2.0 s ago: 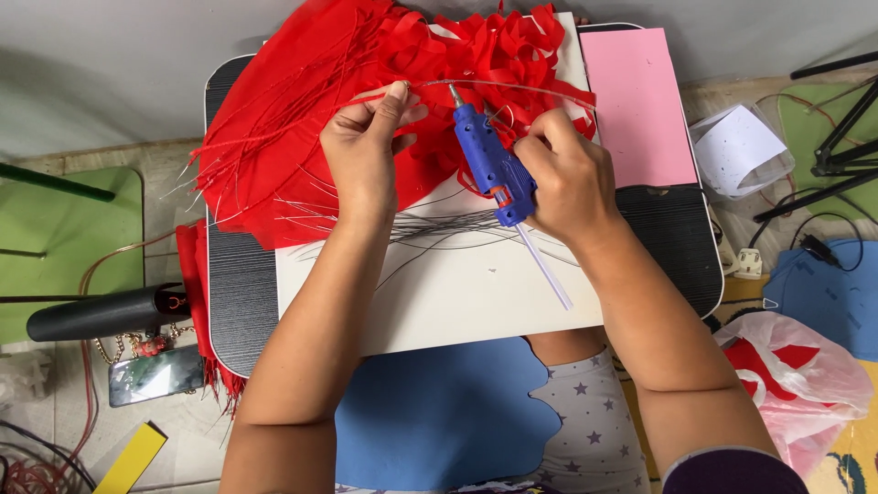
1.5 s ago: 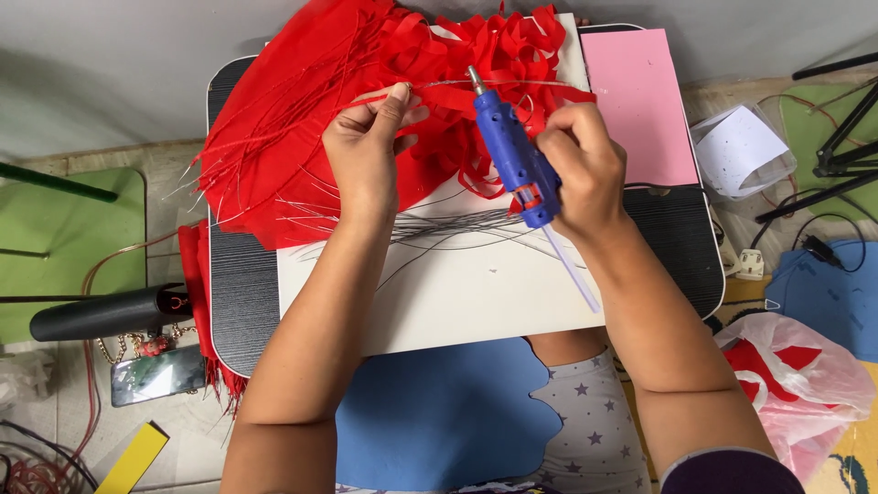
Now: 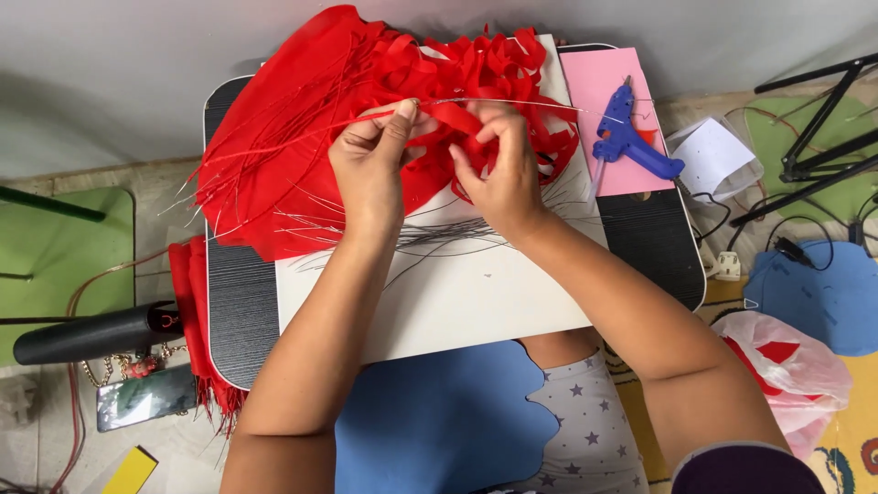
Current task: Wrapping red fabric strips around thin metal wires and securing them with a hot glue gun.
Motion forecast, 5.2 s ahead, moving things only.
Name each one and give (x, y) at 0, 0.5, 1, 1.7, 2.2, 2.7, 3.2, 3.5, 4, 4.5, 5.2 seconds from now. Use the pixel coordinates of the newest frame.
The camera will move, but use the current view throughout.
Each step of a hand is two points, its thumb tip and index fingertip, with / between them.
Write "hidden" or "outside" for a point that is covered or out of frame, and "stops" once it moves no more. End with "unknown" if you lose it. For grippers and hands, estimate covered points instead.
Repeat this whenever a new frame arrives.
wire wrapped in red fabric strip: (387, 113) (384, 118) (389, 127) (368, 111) (368, 119) (395, 104) (435, 119) (400, 105) (376, 114) (401, 108) (452, 109)
left hand: (407, 105)/(416, 114) (422, 113)/(426, 116) (469, 158)/(471, 157) (426, 119)/(432, 121) (433, 123)/(436, 127) (459, 143)/(464, 151) (485, 173)/(490, 186) (453, 135)/(461, 145) (434, 126)/(442, 136) (461, 145)/(464, 155) (477, 165)/(496, 129)
right hand: (455, 145)/(483, 141) (487, 126)/(510, 140) (503, 171)/(505, 175) (532, 189)/(523, 194) (444, 162)/(478, 163) (505, 151)/(524, 167) (479, 202)/(476, 209) (563, 158)/(557, 163) (446, 176)/(489, 173) (502, 157)/(513, 171) (494, 198)/(516, 198)

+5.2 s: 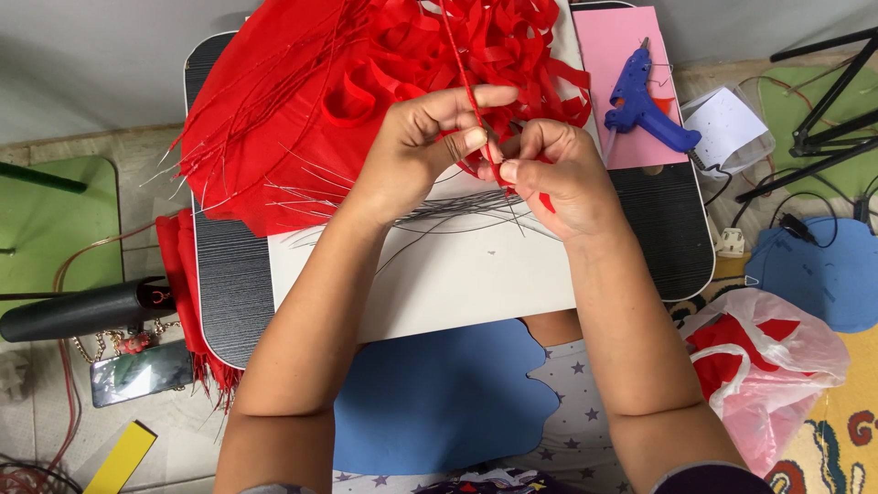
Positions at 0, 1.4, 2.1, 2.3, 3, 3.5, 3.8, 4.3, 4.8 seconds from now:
wire wrapped in red fabric strip: (461, 69) (380, 95) (413, 88) (437, 84) (468, 80) (463, 76) (463, 83) (449, 90) (417, 61)
left hand: (488, 133)/(510, 92) (483, 116)/(469, 103) (440, 151)/(457, 159) (470, 107)/(472, 84) (481, 114)/(486, 111) (467, 110)/(496, 95) (487, 131)/(485, 118) (489, 131)/(477, 138) (429, 92)/(447, 81)
right hand: (504, 170)/(528, 170) (492, 141)/(511, 170) (482, 235)/(496, 204) (478, 179)/(515, 171) (480, 196)/(484, 176) (464, 199)/(469, 189) (474, 183)/(482, 171) (487, 155)/(497, 159) (454, 165)/(455, 168)

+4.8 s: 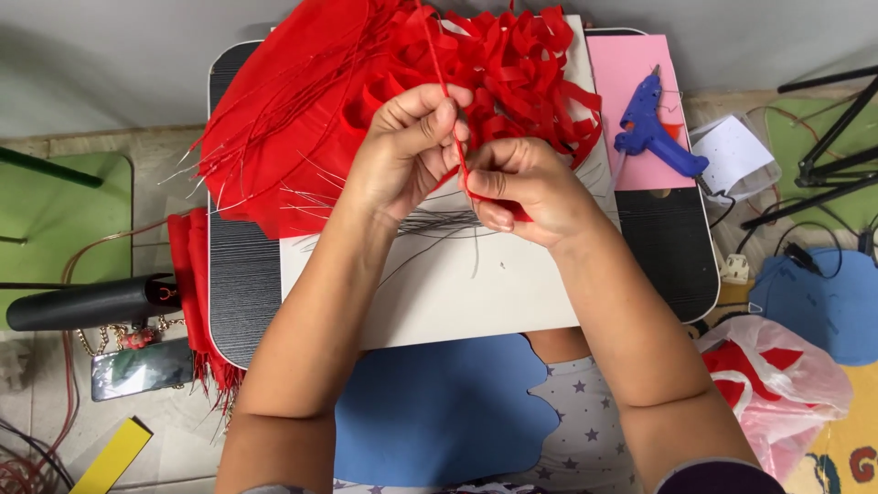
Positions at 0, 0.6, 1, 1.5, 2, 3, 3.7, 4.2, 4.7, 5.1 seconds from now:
wire wrapped in red fabric strip: (440, 80) (360, 84) (413, 136) (428, 77) (447, 74) (382, 103) (465, 88) (454, 87) (467, 76) (458, 76)
left hand: (450, 109)/(467, 99) (327, 38)/(361, 39) (366, 54)/(411, 42) (470, 114)/(466, 125) (471, 104)/(469, 109) (372, 49)/(411, 69) (489, 151)/(472, 129) (479, 134)/(484, 137) (475, 110)/(471, 90) (466, 111)/(463, 125)
right hand: (471, 180)/(471, 183) (457, 174)/(475, 191) (455, 227)/(471, 230) (470, 140)/(477, 142) (469, 153)/(480, 157) (430, 212)/(444, 216) (466, 172)/(472, 181) (470, 169)/(470, 180) (471, 166)/(488, 181) (463, 173)/(474, 184)

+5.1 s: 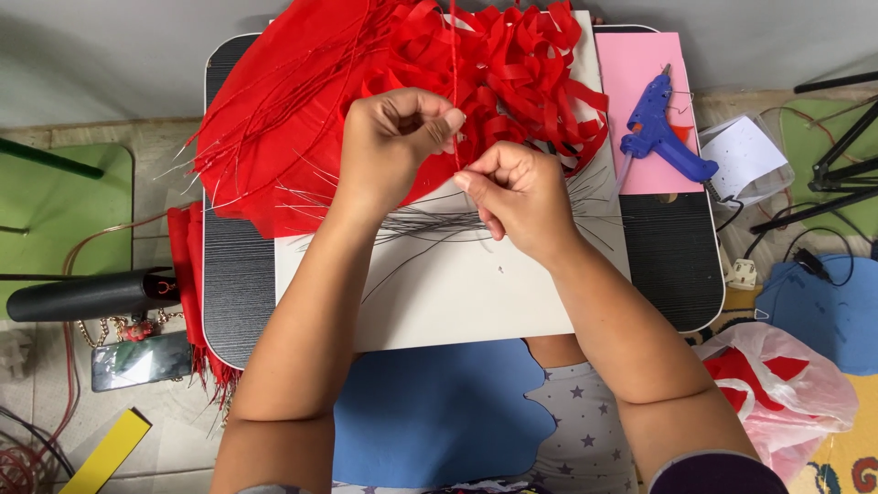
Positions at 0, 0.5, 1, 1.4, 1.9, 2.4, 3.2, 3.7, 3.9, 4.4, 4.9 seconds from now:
wire wrapped in red fabric strip: (454, 75) (439, 72) (422, 66) (420, 71) (451, 66) (427, 67) (428, 54) (351, 53) (337, 57) (337, 72) (342, 93)
left hand: (461, 113)/(458, 128) (445, 110)/(449, 103) (441, 92)/(431, 98) (427, 97)/(438, 93) (468, 114)/(464, 102) (456, 108)/(467, 98) (495, 156)/(488, 144) (489, 127)/(485, 119) (466, 99)/(465, 102) (468, 100)/(463, 92) (476, 107)/(471, 100)
right hand: (458, 176)/(470, 188) (463, 179)/(466, 189) (457, 178)/(476, 194) (451, 197)/(457, 204) (467, 169)/(482, 181) (464, 175)/(465, 180) (487, 146)/(495, 150) (496, 137)/(497, 132) (816, 57)/outside (544, 112)/(555, 104) (495, 133)/(490, 153)

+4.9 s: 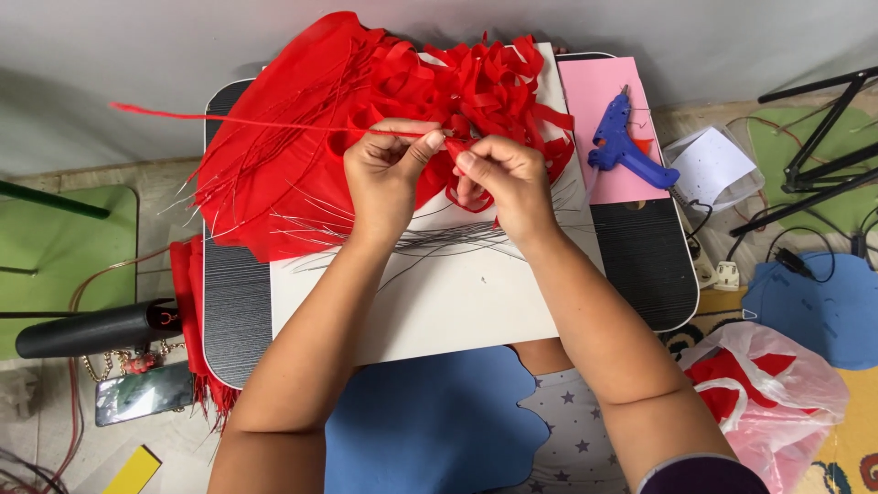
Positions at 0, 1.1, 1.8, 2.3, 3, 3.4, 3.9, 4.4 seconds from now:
blue hot glue gun: (619, 141) (734, 98) (535, 199) (525, 201) (521, 204) (525, 203) (529, 203) (517, 207)
wire wrapped in red fabric strip: (322, 128) (306, 121) (324, 136) stops
left hand: (440, 133)/(436, 127) (409, 119)/(402, 106) (438, 135)/(434, 123) stops
right hand: (461, 154)/(458, 172) (683, 146)/(703, 107) (506, 220)/(509, 244) (495, 219)/(502, 251) (496, 220)/(507, 243) (495, 216)/(506, 230) (499, 215)/(517, 219) (490, 221)/(510, 207)

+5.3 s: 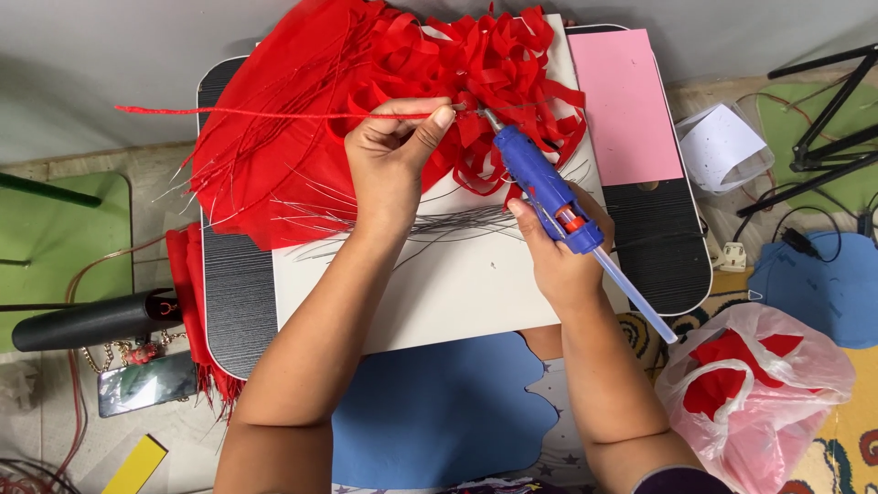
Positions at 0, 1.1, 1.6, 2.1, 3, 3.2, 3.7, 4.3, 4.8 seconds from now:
blue hot glue gun: (543, 188) (647, 120) (633, 128) (640, 136) stops
wire wrapped in red fabric strip: (332, 115) (338, 113) (356, 112) (369, 116) (342, 108) (357, 107) (394, 117) (335, 101) (396, 111)
left hand: (450, 113)/(445, 100) (449, 118)/(444, 107) (450, 119)/(445, 108) (451, 114)/(446, 104) (507, 174)/(505, 172) (504, 176)/(503, 173) (456, 122)/(459, 117) (482, 145)/(480, 139) (497, 201)/(499, 195)
right hand: (512, 202)/(534, 191) (646, 120)/(684, 129) (635, 161)/(659, 117) (492, 131)/(495, 145) (522, 154)/(517, 162) (508, 177)/(514, 187) (521, 137)/(510, 148) (515, 136)/(527, 142) (494, 215)/(499, 211)

